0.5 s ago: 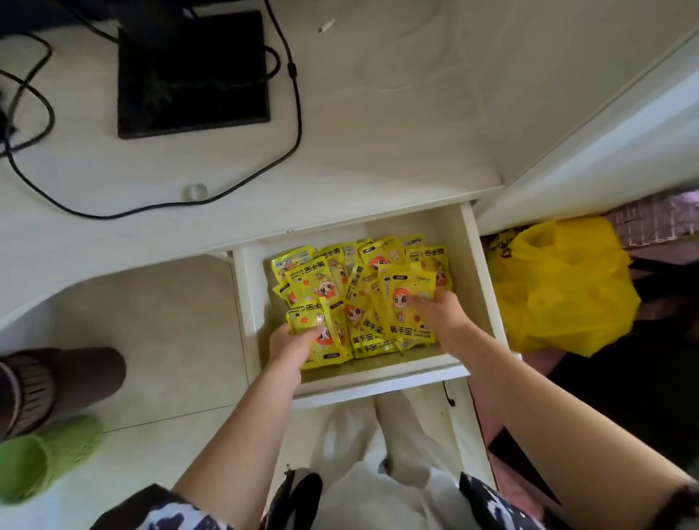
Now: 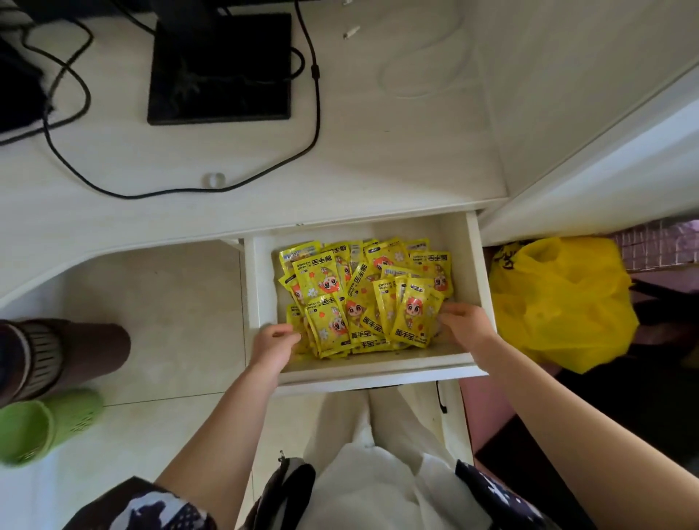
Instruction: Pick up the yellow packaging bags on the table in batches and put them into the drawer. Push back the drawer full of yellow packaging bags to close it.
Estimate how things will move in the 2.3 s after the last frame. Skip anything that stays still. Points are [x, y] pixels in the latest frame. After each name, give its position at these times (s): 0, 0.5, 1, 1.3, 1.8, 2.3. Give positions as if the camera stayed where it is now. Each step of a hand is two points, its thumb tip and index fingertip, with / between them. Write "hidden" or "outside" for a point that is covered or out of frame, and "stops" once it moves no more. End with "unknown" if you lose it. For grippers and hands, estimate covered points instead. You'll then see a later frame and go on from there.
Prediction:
white wooden drawer: [364, 305] [368, 310] [369, 307] [367, 292] [362, 256] [355, 230]
left hand: [299, 337]/[295, 330] [286, 379]/[296, 386] [283, 393]/[287, 392] [279, 370]/[281, 366] [272, 302]/[277, 300] [278, 247]/[278, 245]
right hand: [443, 320]/[433, 317] [475, 363]/[467, 367] [494, 365]/[491, 366] [487, 340]/[483, 342] [468, 270]/[467, 266] [450, 213]/[451, 216]

